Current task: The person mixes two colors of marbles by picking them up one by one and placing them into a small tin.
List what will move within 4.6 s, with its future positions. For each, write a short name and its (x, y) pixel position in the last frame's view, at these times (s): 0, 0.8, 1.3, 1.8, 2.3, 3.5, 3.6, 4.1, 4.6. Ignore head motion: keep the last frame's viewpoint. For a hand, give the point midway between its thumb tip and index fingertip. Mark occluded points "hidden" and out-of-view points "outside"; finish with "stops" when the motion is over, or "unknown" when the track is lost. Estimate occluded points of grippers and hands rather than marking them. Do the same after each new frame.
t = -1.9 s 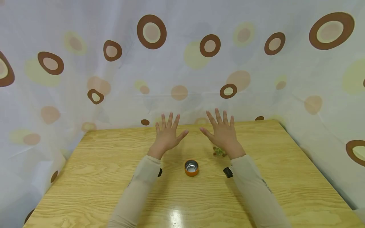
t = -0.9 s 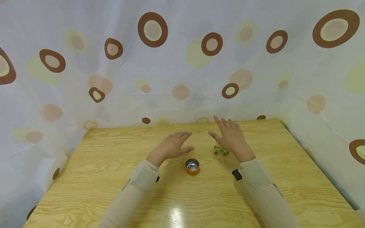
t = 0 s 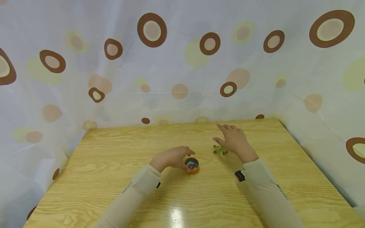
amber glass marble: hidden hidden (226, 147) (226, 147) (226, 147) (226, 147) (224, 146) (205, 149) (196, 160)
right hand: (218, 131) (221, 136) (229, 144) (229, 145) (228, 146) (228, 147) (226, 146) (210, 149) (199, 159)

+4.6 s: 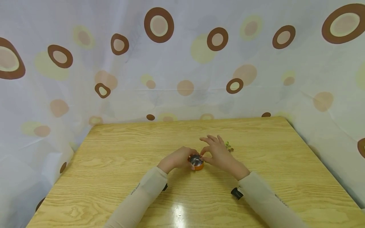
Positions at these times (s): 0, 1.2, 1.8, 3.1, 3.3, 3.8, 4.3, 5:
amber glass marble: (232, 149) (232, 149) (232, 149) (229, 144) (222, 144) (205, 152) (201, 157) hidden
right hand: (205, 156) (218, 147) (236, 144) (231, 145) (225, 145) (209, 152) (204, 157) (222, 140)

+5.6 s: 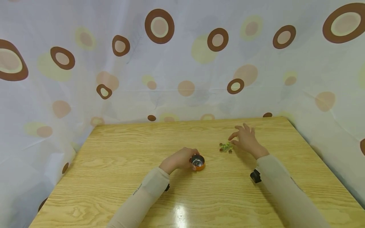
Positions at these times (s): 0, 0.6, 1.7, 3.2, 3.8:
green glass marble: (230, 145) (230, 145) (217, 141) hidden hidden
right hand: (232, 140) (231, 141) (221, 141) (216, 144) (232, 143)

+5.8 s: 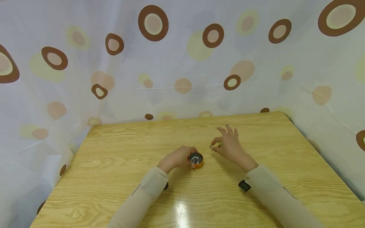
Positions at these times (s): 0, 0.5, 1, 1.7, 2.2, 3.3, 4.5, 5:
amber glass marble: (211, 147) (200, 154) (196, 155) hidden hidden hidden hidden hidden
green glass marble: hidden hidden hidden (229, 143) (229, 143) (230, 143) (197, 156) (197, 157)
right hand: (215, 147) (203, 154) (201, 156) (229, 138) (232, 141) (232, 143) (201, 157) (201, 157)

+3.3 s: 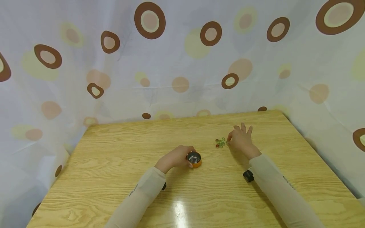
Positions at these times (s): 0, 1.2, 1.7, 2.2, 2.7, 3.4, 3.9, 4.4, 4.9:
green glass marble: (228, 142) (195, 155) (195, 156) hidden hidden hidden hidden hidden hidden
green glass marble: hidden (227, 130) (227, 130) (227, 130) (227, 130) (227, 130) (231, 124) (230, 126) (234, 127)
right hand: (230, 142) (199, 156) (199, 156) (215, 138) (232, 126) (241, 123) (241, 126) (239, 126) (237, 127)

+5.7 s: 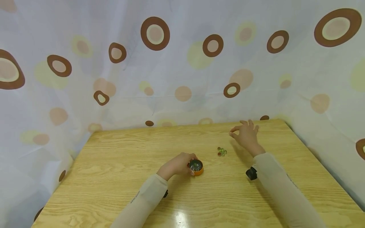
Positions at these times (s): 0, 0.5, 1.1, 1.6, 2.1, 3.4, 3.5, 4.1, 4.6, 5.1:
green glass marble: (230, 134) (221, 137) (202, 156) (199, 164) hidden hidden hidden hidden hidden hidden
green glass marble: hidden hidden hidden hidden hidden (226, 150) (226, 150) (225, 148) (209, 153) (201, 161)
right hand: (233, 132) (224, 136) (207, 155) (202, 162) (211, 150) (228, 149) (228, 150) (228, 148) (214, 153) (205, 160)

